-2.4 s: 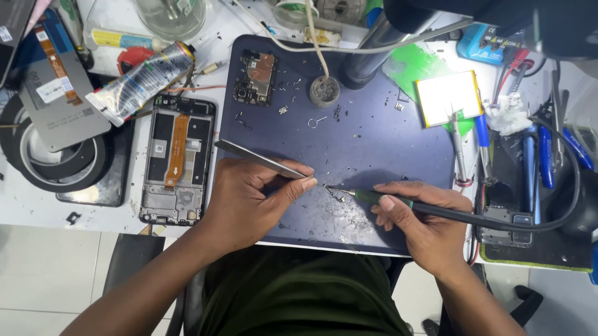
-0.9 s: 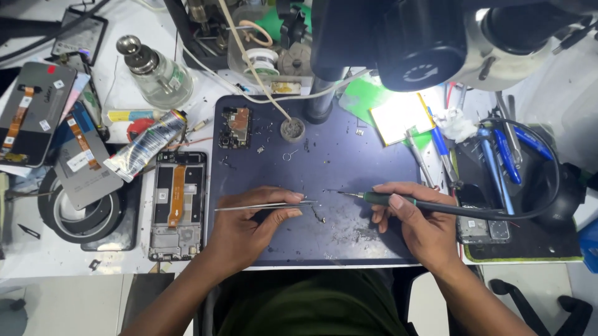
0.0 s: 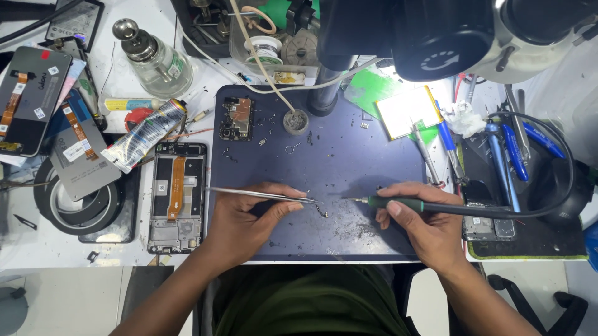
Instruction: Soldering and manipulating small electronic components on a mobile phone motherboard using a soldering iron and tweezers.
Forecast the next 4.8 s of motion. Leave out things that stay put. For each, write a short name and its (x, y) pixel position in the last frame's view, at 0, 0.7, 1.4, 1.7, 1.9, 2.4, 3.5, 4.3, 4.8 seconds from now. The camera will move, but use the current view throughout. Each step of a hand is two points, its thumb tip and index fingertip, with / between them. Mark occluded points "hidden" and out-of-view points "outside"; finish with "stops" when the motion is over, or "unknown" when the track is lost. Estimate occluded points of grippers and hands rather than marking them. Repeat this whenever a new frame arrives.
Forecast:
metal tweezers: (263, 195) (240, 181) (260, 193) (260, 201) (249, 201) (176, 176) (190, 178) stops
soldering iron with green grip: (415, 205) (415, 202) (405, 221) (407, 225) (386, 229) (333, 233) (330, 235) (348, 223) (345, 218)
small black flex cable: (320, 210) (320, 210) (320, 210) (320, 210) (320, 210) hidden hidden (322, 235) (328, 216)
left hand: (296, 203)/(299, 197) (279, 188)/(280, 182) (296, 198)/(299, 197) (301, 208)/(303, 205) (291, 213)/(291, 204) (226, 175)/(223, 166) (238, 178)/(240, 189) (240, 179)/(238, 178) (241, 180)/(238, 173)
right hand: (389, 202)/(381, 193) (400, 201)/(381, 192) (384, 218)/(370, 214) (386, 227)/(373, 221) (373, 239)/(349, 221) (327, 244)/(319, 234) (320, 242)/(312, 235) (333, 243)/(325, 223) (330, 232)/(327, 218)

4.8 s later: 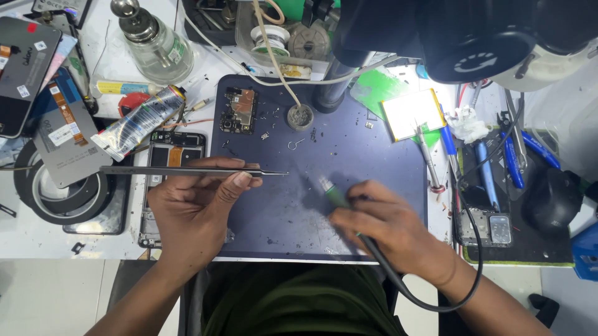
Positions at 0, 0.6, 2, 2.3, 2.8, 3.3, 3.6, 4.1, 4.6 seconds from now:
metal tweezers: (194, 171) (231, 185) (290, 183) (297, 194) (299, 196) stops
soldering iron with green grip: (351, 218) (392, 205) (420, 205) (420, 214) (415, 218) (410, 219) stops
small black flex cable: (330, 215) (339, 192) (345, 185) stops
left hand: (247, 175)/(243, 167) (278, 194)/(278, 191) (327, 188)/(328, 184) (330, 191)/(332, 187) (327, 192)/(334, 186) (329, 197)/(330, 189) stops
right hand: (335, 232)/(334, 217) (369, 206)/(365, 192) (379, 193)/(382, 189) (376, 199)/(378, 193) (379, 203)/(380, 194) (376, 206)/(379, 194) stops

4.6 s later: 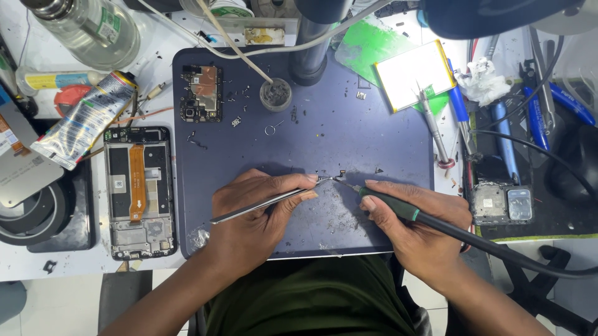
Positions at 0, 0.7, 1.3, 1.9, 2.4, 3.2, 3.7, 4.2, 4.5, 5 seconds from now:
metal tweezers: (271, 201) (271, 200) (271, 200) (272, 200) (266, 189) (269, 189) (258, 203) stops
soldering iron with green grip: (407, 211) (407, 211) (407, 211) (407, 212) (424, 206) (428, 203) (416, 224) (399, 240) stops
small black flex cable: (331, 177) (332, 178) (331, 178) (332, 178) (332, 179) (331, 189) stops
left hand: (312, 193)/(313, 186) (312, 193)/(311, 186) (311, 194)/(311, 185) (311, 194)/(311, 185) (306, 191)/(306, 178) (314, 200)/(310, 191) (300, 203)/(304, 194) stops
right hand: (366, 197)/(370, 183) (367, 197)/(371, 183) (367, 197)/(371, 183) (367, 197)/(371, 183) (385, 195)/(379, 184) (388, 192)/(382, 183) (371, 211)/(373, 199) (361, 220)/(357, 209) stops

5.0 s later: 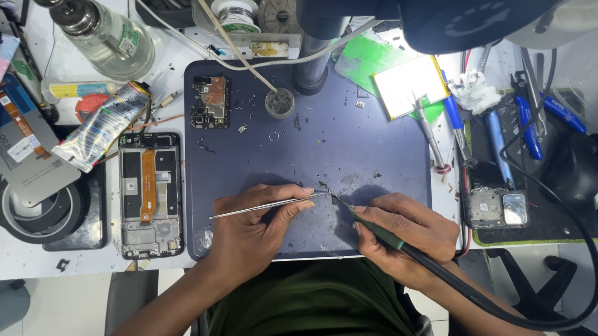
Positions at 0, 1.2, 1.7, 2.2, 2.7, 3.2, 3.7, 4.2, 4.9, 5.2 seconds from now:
metal tweezers: (268, 205) (269, 207) (269, 206) (269, 207) (262, 201) (249, 188) (257, 187) (256, 185) (252, 185) (254, 179)
soldering iron with green grip: (393, 241) (393, 242) (393, 242) (394, 242) (414, 229) (420, 219) stops
left hand: (305, 204)/(307, 194) (305, 204)/(309, 195) (306, 205)/(308, 195) (306, 205)/(308, 195) (305, 201)/(306, 190) (290, 187)/(291, 180) (296, 187)/(296, 176) (297, 184)/(297, 179) (289, 184)/(290, 177) (289, 184)/(295, 181)
right hand: (358, 220)/(357, 210) (358, 220)/(357, 211) (360, 220)/(357, 210) (358, 220)/(357, 210) (371, 214)/(373, 201) (372, 207)/(377, 195) stops

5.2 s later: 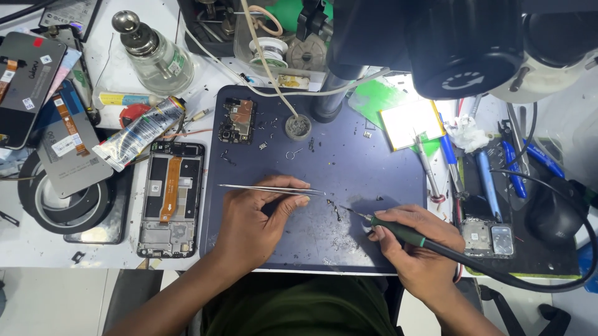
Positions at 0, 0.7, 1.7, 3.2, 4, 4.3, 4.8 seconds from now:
metal tweezers: (272, 189) (272, 196) (272, 195) (259, 210) (257, 212) (258, 212) (285, 245)
soldering iron with green grip: (415, 238) (415, 237) (415, 239) (406, 246) (404, 249) (386, 244) (402, 246)
left hand: (303, 197)/(307, 195) (304, 199)/(306, 191) (303, 197)/(308, 196) (298, 208)/(300, 201) (299, 210)/(300, 205) (299, 210)/(300, 205) (317, 233)/(314, 222)
right hand: (377, 225)/(377, 213) (374, 225)/(377, 214) (374, 226)/(378, 216) (372, 232)/(369, 226) (368, 236)/(365, 227) (353, 233)/(354, 219) (367, 230)/(366, 223)

